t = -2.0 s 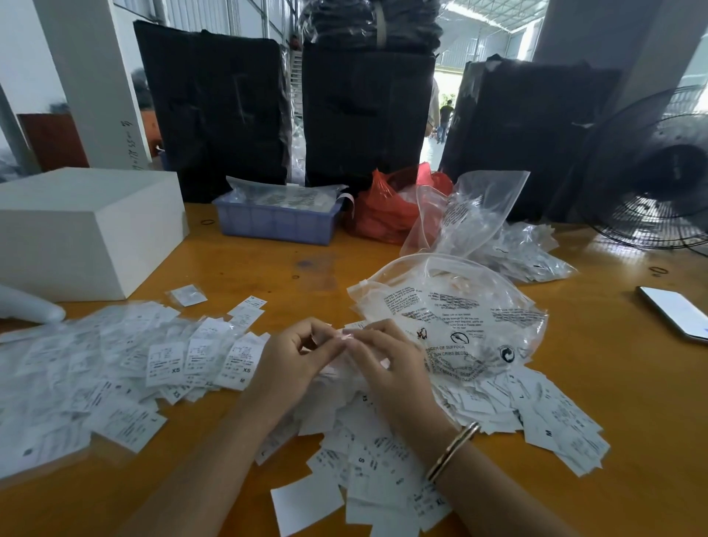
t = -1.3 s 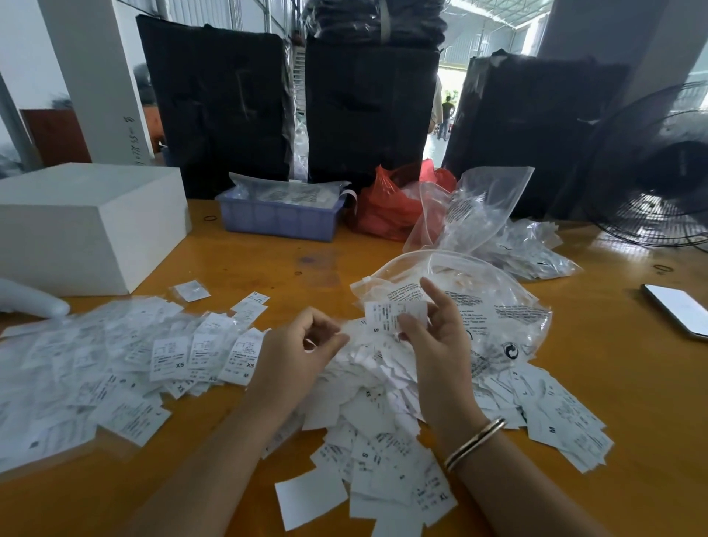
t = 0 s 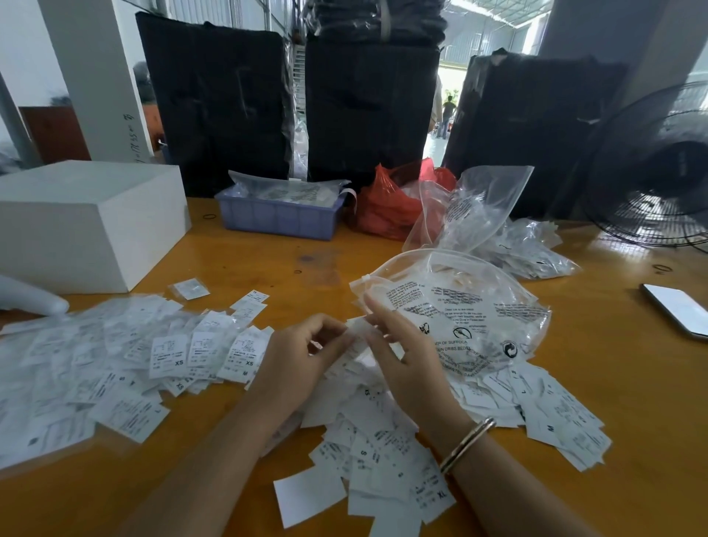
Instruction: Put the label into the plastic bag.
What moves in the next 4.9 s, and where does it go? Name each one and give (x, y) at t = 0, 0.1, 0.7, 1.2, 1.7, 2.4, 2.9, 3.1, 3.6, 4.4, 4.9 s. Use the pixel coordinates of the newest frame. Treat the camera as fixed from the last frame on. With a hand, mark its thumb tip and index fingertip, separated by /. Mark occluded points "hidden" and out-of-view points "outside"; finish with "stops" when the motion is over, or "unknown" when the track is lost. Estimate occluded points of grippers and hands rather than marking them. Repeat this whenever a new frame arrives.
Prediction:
white printed label: (358, 333) (351, 337) (266, 322) (250, 338) (233, 356) stops
small clear plastic bag: (344, 347) (344, 344) (264, 322) (249, 338) (233, 356) stops
white printed label: hidden hidden hidden hidden hidden hidden (361, 324) (381, 320) (361, 318) (388, 303) (368, 317)
small clear plastic bag: hidden hidden hidden hidden (432, 276) (343, 317) (332, 325) (326, 318) (339, 336) (328, 337) (333, 342)
left hand: (356, 336)/(355, 333) (351, 330)/(352, 328) (267, 298)/(260, 292) (245, 329)/(235, 307) (329, 338)/(340, 330) (324, 319)/(326, 320) (317, 322)/(315, 303) (331, 325)/(324, 307) (361, 353)/(349, 321) (341, 327)/(337, 327) (349, 336)/(345, 332)
right hand: (366, 329)/(361, 292) (370, 326)/(360, 294) (450, 284)/(432, 263) (450, 309)/(442, 310) (439, 281)/(427, 268) (370, 321)/(359, 311) (365, 320)/(359, 328) (385, 319)/(381, 293) (352, 331)/(345, 329) (390, 312)/(398, 286) (380, 312)/(377, 312)

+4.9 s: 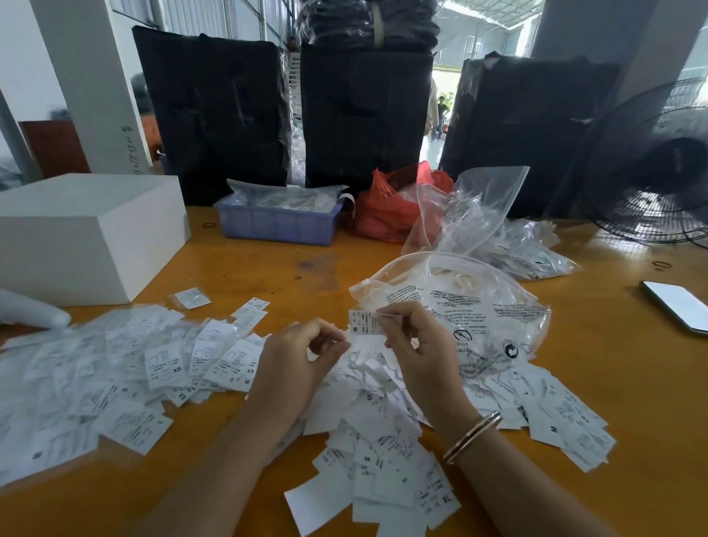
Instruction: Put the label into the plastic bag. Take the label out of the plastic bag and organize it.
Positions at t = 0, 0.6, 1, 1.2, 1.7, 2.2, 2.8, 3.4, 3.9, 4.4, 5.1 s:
white printed label: (368, 322) (364, 330) (364, 346) (366, 335) (373, 325) (372, 329) (372, 332) (356, 339) (333, 342) (266, 334) (252, 347)
small clear plastic bag: (334, 348) (336, 349) (344, 351) (342, 351) (341, 350) (338, 350) (339, 350) (344, 348) (333, 346) (268, 335) (253, 348)
left hand: (349, 342)/(346, 338) (350, 344)/(347, 337) (355, 344)/(357, 339) (355, 346)/(356, 339) (355, 348)/(353, 345) (354, 345)/(350, 342) (354, 345)/(351, 343) (350, 336)/(351, 334) (351, 336)/(355, 334) (252, 308)/(255, 299) (304, 343)/(324, 335)
right hand: (379, 316)/(377, 318) (376, 327)/(370, 324) (370, 336)/(362, 336) (378, 324)/(371, 325) (383, 313)/(378, 313) (385, 320)/(376, 317) (385, 320)/(377, 320) (374, 327)/(373, 319) (353, 345)/(345, 343) (388, 324)/(379, 315) (437, 298)/(424, 289)

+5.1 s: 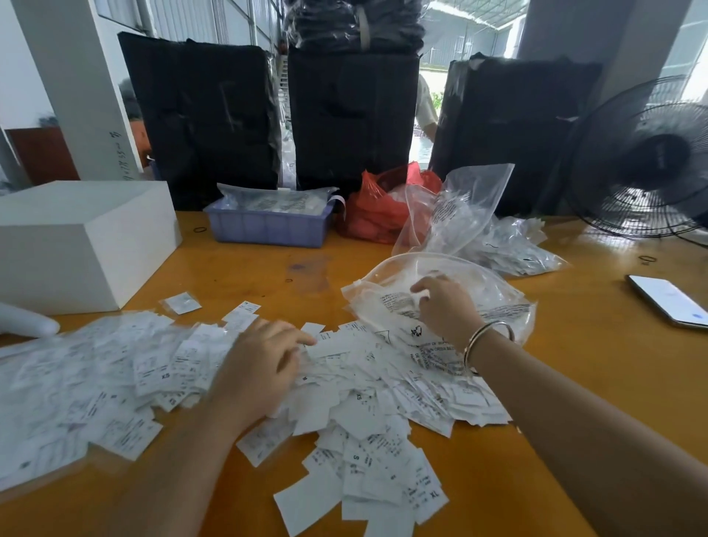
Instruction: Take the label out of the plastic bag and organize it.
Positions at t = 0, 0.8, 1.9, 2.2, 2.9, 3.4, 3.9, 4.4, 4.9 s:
white printed label: (239, 350) (222, 366) stops
small clear plastic bag: (240, 351) (222, 366) stops
white printed label: hidden hidden hidden (341, 334) (356, 331) (361, 319) (367, 316) (366, 316) (355, 333)
small clear plastic bag: hidden (427, 290) (314, 324) (308, 317) (325, 340) (342, 343) (337, 339) (320, 337) (323, 349)
left hand: (294, 345)/(314, 336) (323, 359)/(336, 354) (300, 320)/(302, 321) (302, 323)/(303, 304) (338, 337)/(330, 343) (348, 352)/(349, 346) (332, 336)/(332, 337) (329, 333)/(324, 331) (342, 350)/(335, 342)
right hand: (426, 297)/(413, 288) (427, 287)/(431, 297) (336, 348)/(325, 332) (346, 334)/(342, 340) (360, 329)/(350, 307) (357, 332)/(347, 336) (358, 326)/(350, 326) (374, 323)/(391, 288) (373, 325)/(361, 316)

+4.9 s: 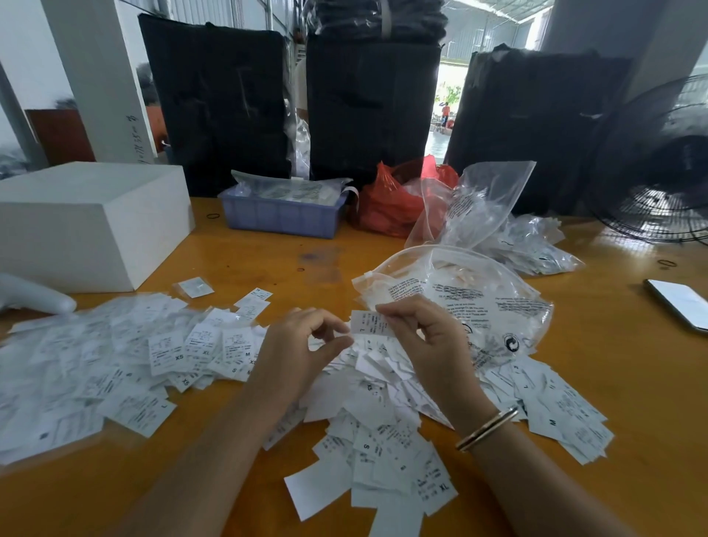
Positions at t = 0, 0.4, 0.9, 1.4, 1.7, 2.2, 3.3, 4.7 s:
white printed label: (371, 322) (359, 335) (347, 333) (270, 313) (259, 325) (239, 346) stops
small clear plastic bag: (337, 338) (347, 343) (344, 339) (269, 318) (258, 328) (239, 346) stops
small clear plastic bag: hidden hidden hidden hidden hidden hidden (358, 307) (310, 312)
left hand: (354, 340)/(348, 331) (367, 345)/(359, 345) (359, 335)/(355, 340) (270, 302)/(265, 294) (240, 324)/(228, 308) (335, 352)/(341, 351) (336, 315)/(352, 310) (303, 304)/(309, 310)
right hand: (387, 316)/(376, 306) (370, 332)/(352, 326) (364, 334)/(348, 315) (381, 332)/(374, 293) (416, 302)/(401, 281) (440, 306)/(449, 313) (359, 301)/(359, 306) (340, 324)/(340, 339)

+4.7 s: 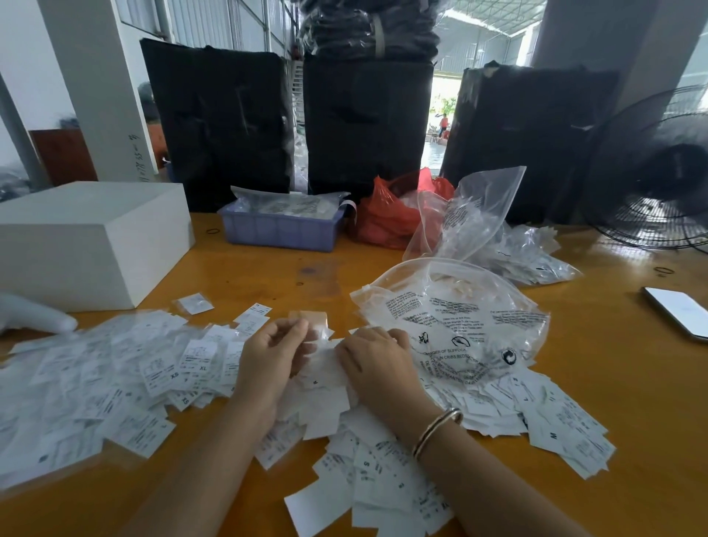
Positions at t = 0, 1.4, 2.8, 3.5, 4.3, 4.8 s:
white XXL label: hidden (357, 334) (377, 318) (371, 320) (372, 331) (385, 330)
small clear plastic bag: (309, 328) (342, 330) (330, 336) stops
left hand: (301, 320)/(308, 325) (340, 344)/(348, 326) (340, 328)/(343, 336) (337, 327)/(344, 332) (337, 338)/(331, 326) (329, 337)/(326, 319)
right hand: (339, 339)/(339, 354) (350, 335)/(342, 346) (386, 320)/(396, 310) (382, 324)/(392, 322) (377, 332)/(382, 313) (381, 329)/(392, 320)

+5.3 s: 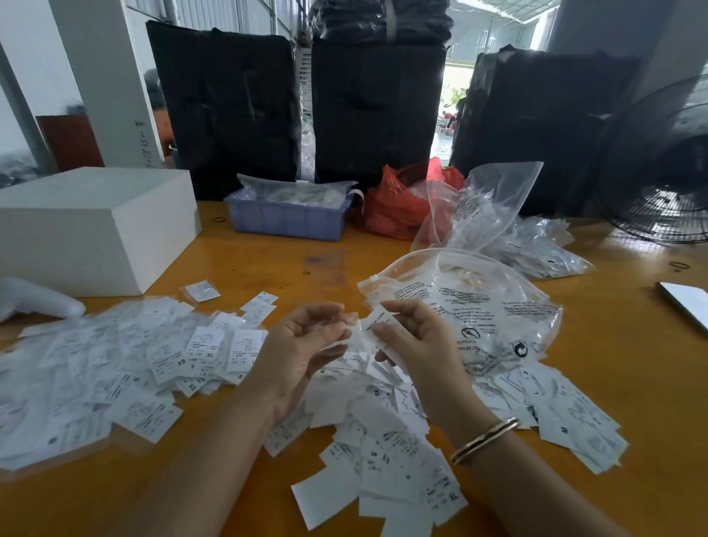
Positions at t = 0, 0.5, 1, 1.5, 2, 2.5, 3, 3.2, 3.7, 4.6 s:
white XXL label: (382, 327) (373, 335) (371, 338) (367, 345) (359, 340) (298, 334) (282, 340) (275, 342) (258, 348) hidden
small clear plastic bag: (347, 328) (352, 334) (352, 337) (354, 347) (353, 342) (297, 336) (281, 342) (275, 344) (258, 350) hidden
small clear plastic bag: hidden hidden hidden hidden hidden hidden hidden hidden (359, 316) (314, 320)
left hand: (344, 330)/(346, 311) (348, 333)/(349, 312) (351, 332)/(351, 313) (359, 334)/(356, 315) (353, 332)/(350, 318) (295, 310)/(295, 298) (257, 325)/(263, 309) (304, 332)/(315, 323) (349, 313)/(353, 315) (305, 297)/(299, 309)
right hand: (371, 325)/(378, 305) (361, 335)/(365, 316) (361, 335)/(363, 319) (361, 338)/(369, 295) (372, 334)/(380, 321) (423, 271)/(410, 264) (448, 306)/(445, 313) (452, 296)/(451, 307) (365, 303)/(365, 304) (346, 350)/(341, 351)

